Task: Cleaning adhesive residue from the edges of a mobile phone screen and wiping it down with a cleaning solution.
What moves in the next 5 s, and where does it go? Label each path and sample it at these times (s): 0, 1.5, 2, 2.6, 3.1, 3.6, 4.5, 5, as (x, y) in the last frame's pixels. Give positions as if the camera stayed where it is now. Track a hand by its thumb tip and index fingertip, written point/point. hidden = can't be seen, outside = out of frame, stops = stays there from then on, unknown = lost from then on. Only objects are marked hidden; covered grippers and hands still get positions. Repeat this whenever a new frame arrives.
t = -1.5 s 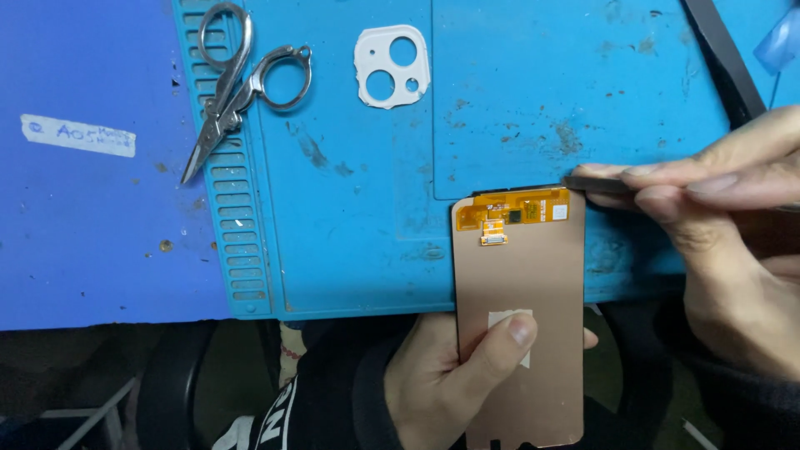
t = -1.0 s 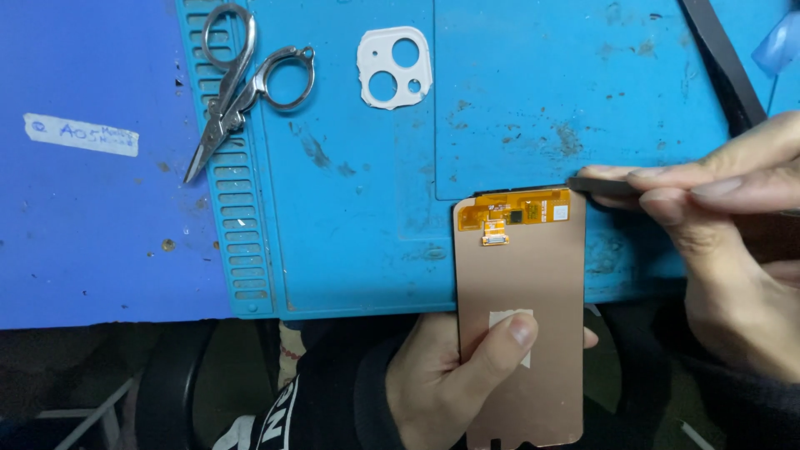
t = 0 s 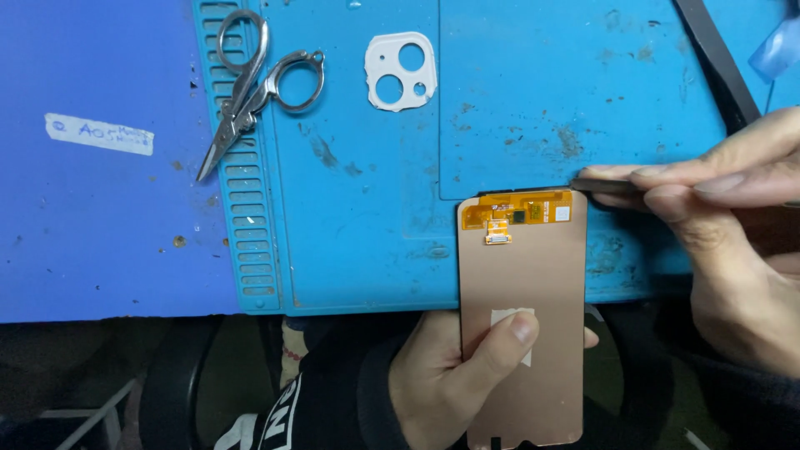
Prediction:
left hand: (522, 321)/(553, 268) (515, 317)/(539, 253) (515, 317)/(542, 257) (514, 317)/(538, 255) (512, 316)/(533, 250) (514, 318)/(532, 248) (512, 316)/(536, 254) (516, 316)/(541, 256)
right hand: (658, 169)/(642, 179) (657, 175)/(640, 178) (662, 169)/(656, 171) (661, 174)/(664, 178) (655, 169)/(661, 182) (655, 169)/(663, 176) (654, 173)/(660, 179) (670, 173)/(662, 169)

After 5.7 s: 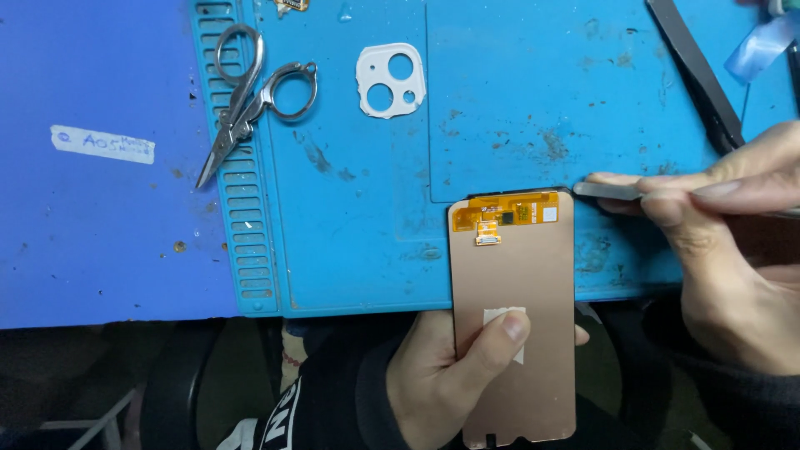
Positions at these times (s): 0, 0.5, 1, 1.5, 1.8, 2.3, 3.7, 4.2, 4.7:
metal scraper tool: (718, 202) (717, 216) (714, 209) (715, 210) (711, 206) (707, 205) (713, 207) (697, 205) (704, 203)
left hand: (516, 317)/(543, 261) (518, 323)/(546, 268) (516, 322)/(549, 277) (517, 324)/(553, 285) (518, 326)/(552, 283) (518, 326)/(547, 279) stops
right hand: (655, 175)/(642, 191) (664, 193)/(656, 211) (654, 192)/(639, 210) (670, 185)/(656, 190) (649, 186)/(656, 190) (644, 187)/(658, 195) (634, 192)/(618, 203) (649, 185)/(651, 183) (651, 184)/(665, 195)

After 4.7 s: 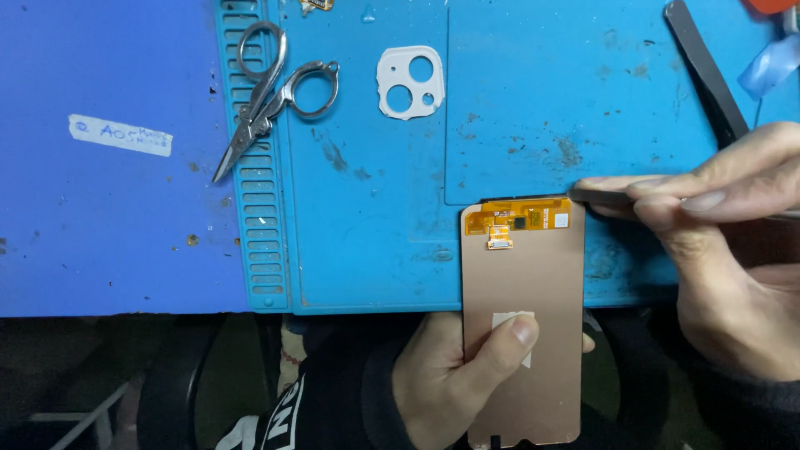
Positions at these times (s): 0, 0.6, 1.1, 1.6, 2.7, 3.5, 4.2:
metal scraper tool: (712, 209) (705, 206) (705, 209) (677, 203) (642, 201) (671, 205) (649, 191)
left hand: (524, 327)/(551, 277) (521, 334)/(558, 293) (524, 335)/(565, 321) (524, 331)/(564, 331) (522, 332)/(562, 321) (523, 332)/(559, 318) (523, 326)/(558, 327)
right hand: (660, 190)/(674, 201) (662, 189)/(672, 198) (645, 203)/(625, 208) (631, 200)/(641, 199) (590, 189)/(605, 184) (602, 194)/(591, 204) (590, 182)/(599, 187)

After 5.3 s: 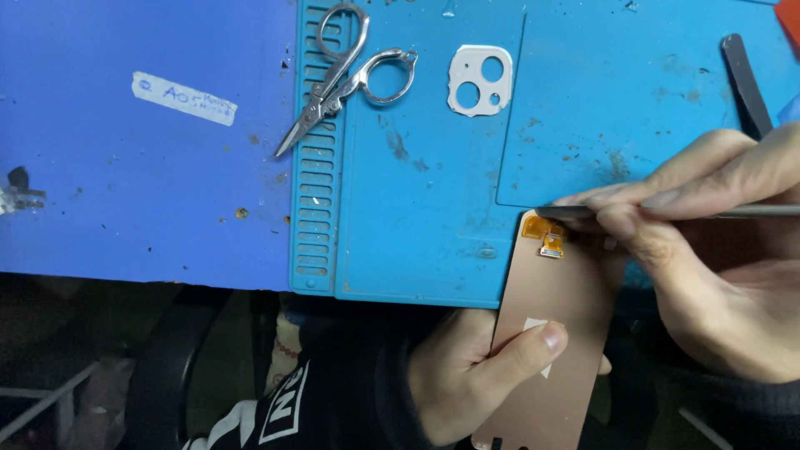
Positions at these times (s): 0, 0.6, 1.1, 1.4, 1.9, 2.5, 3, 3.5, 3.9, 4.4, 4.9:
metal scraper tool: (684, 212) (695, 207) (711, 213) (710, 212) (702, 206) (692, 204) (686, 206) (685, 202) (693, 205) (702, 203) (774, 182)
left hand: (561, 333)/(586, 319) (561, 333)/(589, 330) (562, 332)/(593, 337) (561, 334)/(590, 326) (561, 333)/(589, 333) (561, 332)/(588, 339) (561, 336)/(590, 341) (566, 339)/(592, 334) (557, 336)/(585, 301) (566, 341)/(583, 332) (565, 337)/(605, 371)
right hand: (621, 203)/(620, 214) (644, 202)/(656, 200) (652, 195)/(649, 206) (641, 198)/(640, 212) (643, 194)/(643, 201) (640, 193)/(650, 194) (641, 192)/(650, 188) (633, 202)/(665, 185) (654, 203)/(663, 200) (659, 207)/(617, 198) (744, 166)/(698, 163)

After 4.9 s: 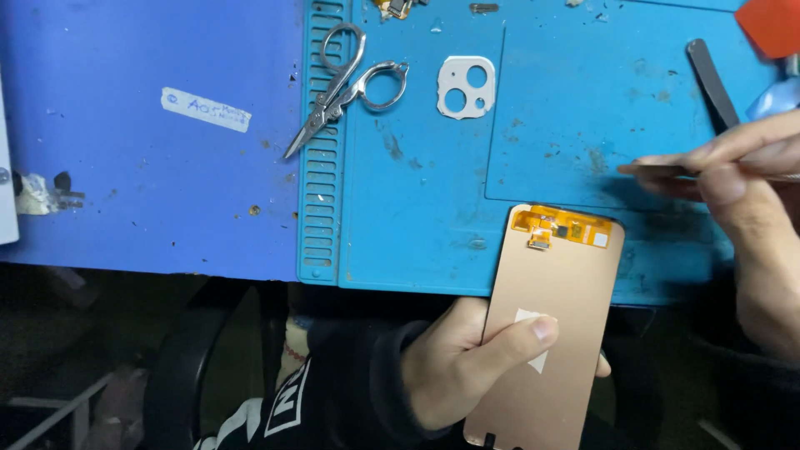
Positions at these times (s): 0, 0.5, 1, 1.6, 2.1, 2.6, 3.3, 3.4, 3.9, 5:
copper-backed phone screen: (548, 330) (606, 398) (642, 428) (627, 445) (744, 337) outside (582, 426) (583, 416) (578, 403) (581, 403)
metal scraper tool: (744, 175) (782, 208) outside outside outside outside outside outside (791, 258) (788, 231)
left hand: (548, 324)/(589, 358) (621, 407)/(635, 436) (601, 441)/(600, 422) outside/(675, 432) (661, 423)/(595, 284) unknown
right hand: (714, 161)/(675, 160) (718, 224)/(700, 196) (730, 327)/(688, 321) outside/(793, 281) (763, 423)/(792, 406) (782, 342)/(750, 375) (783, 240)/(727, 235) outside/(743, 210) outside/(750, 221) (752, 229)/(703, 207)

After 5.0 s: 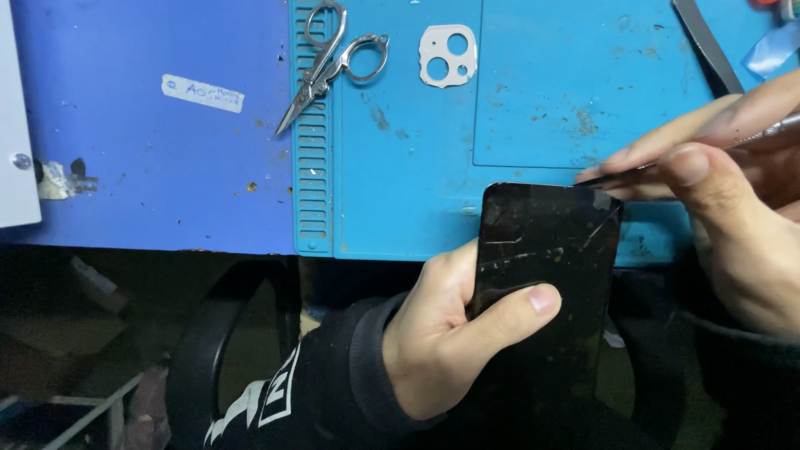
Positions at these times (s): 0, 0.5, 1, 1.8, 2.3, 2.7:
copper-backed phone screen: (540, 319) (535, 318) (622, 197) (649, 191) (645, 219) (596, 240)
metal scraper tool: (712, 148) (735, 118) outside outside outside outside
left hand: (544, 300)/(573, 264) (542, 291)/(561, 250) (550, 297)/(558, 225) (471, 218)/(521, 203) (332, 356)/(327, 345) (518, 302)/(567, 274)
right hand: (678, 148)/(644, 142) (656, 157)/(641, 120) outside (755, 201)/(764, 139) (782, 341)/(791, 242) (745, 319)/(722, 267)

